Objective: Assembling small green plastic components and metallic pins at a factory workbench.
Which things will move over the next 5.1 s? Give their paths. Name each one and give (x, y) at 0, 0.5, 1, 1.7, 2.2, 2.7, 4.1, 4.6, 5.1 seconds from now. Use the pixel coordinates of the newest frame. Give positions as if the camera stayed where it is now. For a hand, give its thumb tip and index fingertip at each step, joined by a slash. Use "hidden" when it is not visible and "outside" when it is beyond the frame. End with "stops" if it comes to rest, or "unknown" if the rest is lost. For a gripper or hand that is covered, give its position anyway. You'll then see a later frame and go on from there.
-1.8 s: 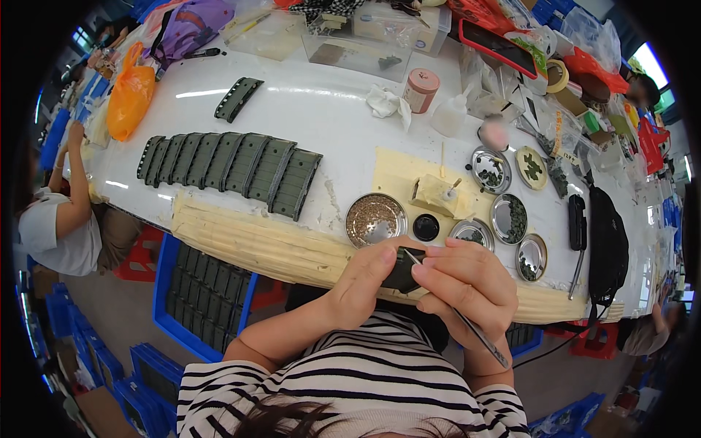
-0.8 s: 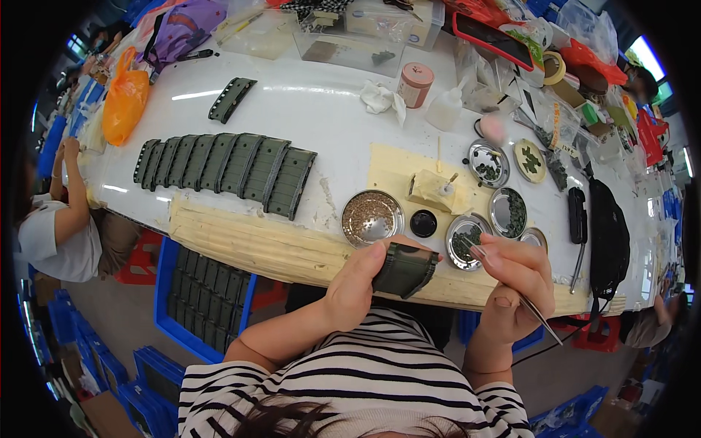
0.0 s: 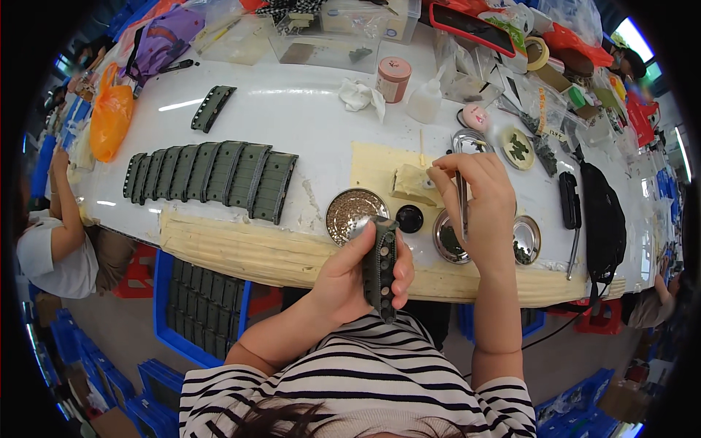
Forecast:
green plastic track chassis: (380, 268) (380, 278) (377, 280) (373, 283) (374, 283) (378, 280) (366, 237) stops
metal tweezers: (462, 195) (486, 235) (474, 235) (467, 235) (467, 235) (495, 221) (461, 251) (462, 253) (485, 204)
thin glue applicator needle: (434, 171) (447, 222) (436, 225) (423, 223) (422, 221) (457, 203) (423, 255) (423, 255) (454, 179)
left hand: (360, 219)/(398, 244) (364, 225)/(401, 245) (364, 224)/(401, 243) (370, 225)/(398, 250) (370, 225)/(393, 250) (367, 229)/(399, 255) (362, 252)/(392, 219) (361, 251)/(391, 219) (355, 241)/(388, 216)
right hand: (439, 177)/(446, 167) (460, 212)/(451, 210) (446, 215)/(438, 217) (438, 216)/(434, 215) (436, 215)/(432, 213) (469, 199)/(464, 195) (415, 253)/(428, 239) (414, 253)/(425, 239) (456, 182)/(465, 176)

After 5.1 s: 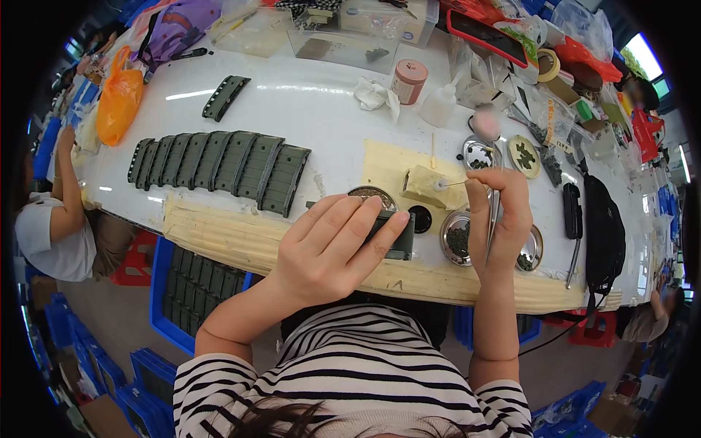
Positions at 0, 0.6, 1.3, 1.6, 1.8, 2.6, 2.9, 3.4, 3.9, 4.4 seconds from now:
green plastic track chassis: (373, 231) (373, 234) (371, 234) (366, 230) (373, 235) (375, 236) (374, 246) (341, 223) (254, 125) (310, 98)
metal tweezers: (493, 208) (476, 252) (504, 234) (475, 205) (467, 205) (485, 211) (492, 218) (493, 224) (490, 228) (494, 231)
thin glue applicator needle: (464, 182) (439, 253) (472, 210) (451, 176) (443, 177) stops
left hand: (364, 238)/(399, 214) (370, 240)/(401, 220) (364, 238)/(398, 218) (379, 247)/(390, 220) (383, 243)/(389, 222) (387, 246)/(394, 223) (376, 233)/(394, 223) (354, 233)/(352, 195) (277, 136)/(249, 108) (322, 106)/(294, 87)
right hand: (466, 185)/(475, 180) (434, 250)/(445, 239) (476, 203)/(476, 201) (454, 181)/(464, 175) (449, 183)/(458, 177) (456, 189)/(470, 176) (461, 195)/(474, 181) (467, 201)/(474, 185) (469, 207)/(471, 191) (476, 212)/(475, 193)

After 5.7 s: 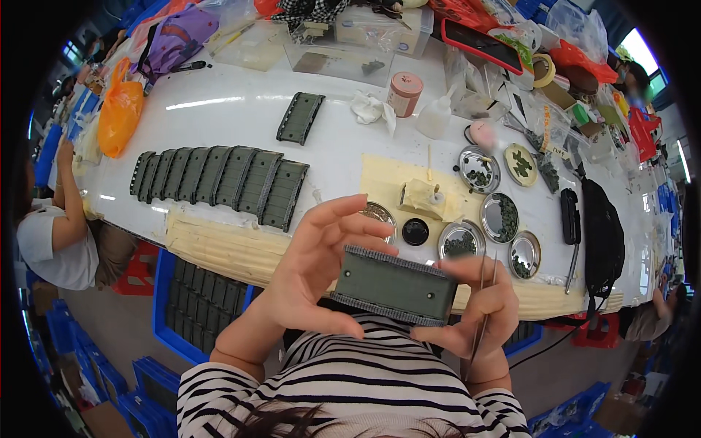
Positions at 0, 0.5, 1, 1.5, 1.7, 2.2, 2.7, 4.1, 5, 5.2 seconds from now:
green plastic track chassis: (394, 286) (334, 243) (338, 249) (364, 263) (370, 261) (396, 275) (392, 281) (389, 278) (388, 273) (388, 271)
metal tweezers: (483, 314) (510, 301) (495, 270) (491, 247) (489, 247) (473, 315) (472, 312) (469, 284) (465, 292) (465, 294)
left hand: (365, 339)/(372, 208) (327, 259)/(344, 194) (342, 252)/(346, 217) (378, 268)/(372, 220) (378, 264)/(361, 202) (388, 251)/(403, 271) (387, 254)/(396, 280) (384, 250)/(395, 277) (384, 246)/(398, 267) (381, 248)/(397, 267)
right hand: (407, 332)/(462, 312) (478, 312)/(496, 283) (476, 255)/(486, 235) (463, 240)/(463, 236) (463, 239)/(462, 237) (422, 310)/(429, 275) (429, 303)/(420, 281) (437, 279)/(420, 269) (423, 288)/(413, 269) (419, 291)/(412, 269)

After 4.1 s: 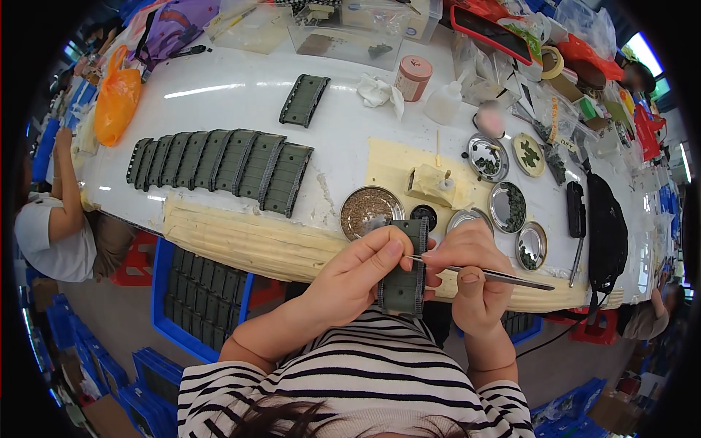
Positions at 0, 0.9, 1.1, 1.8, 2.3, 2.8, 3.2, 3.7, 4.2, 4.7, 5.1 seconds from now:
green plastic track chassis: (402, 267) (401, 262) (401, 261) (399, 259) (398, 257) (361, 232) (348, 235) (346, 234) (352, 229) stops
metal tweezers: (482, 274) (478, 282) (478, 284) (476, 284) (474, 284) (493, 249) (477, 240) (475, 238) (492, 275) (478, 271) (476, 271)
left hand: (393, 237)/(404, 266) (393, 233)/(407, 255) (390, 235)/(406, 255) (390, 233)/(406, 253) (389, 233)/(406, 251) (368, 246)/(362, 180) (354, 246)/(356, 189) (351, 229)/(355, 199) (355, 223)/(360, 197) (362, 224)/(366, 200) (360, 224)/(367, 200)
right hand: (450, 268)/(432, 258) (434, 277)/(425, 258) (430, 281)/(424, 258) unknown

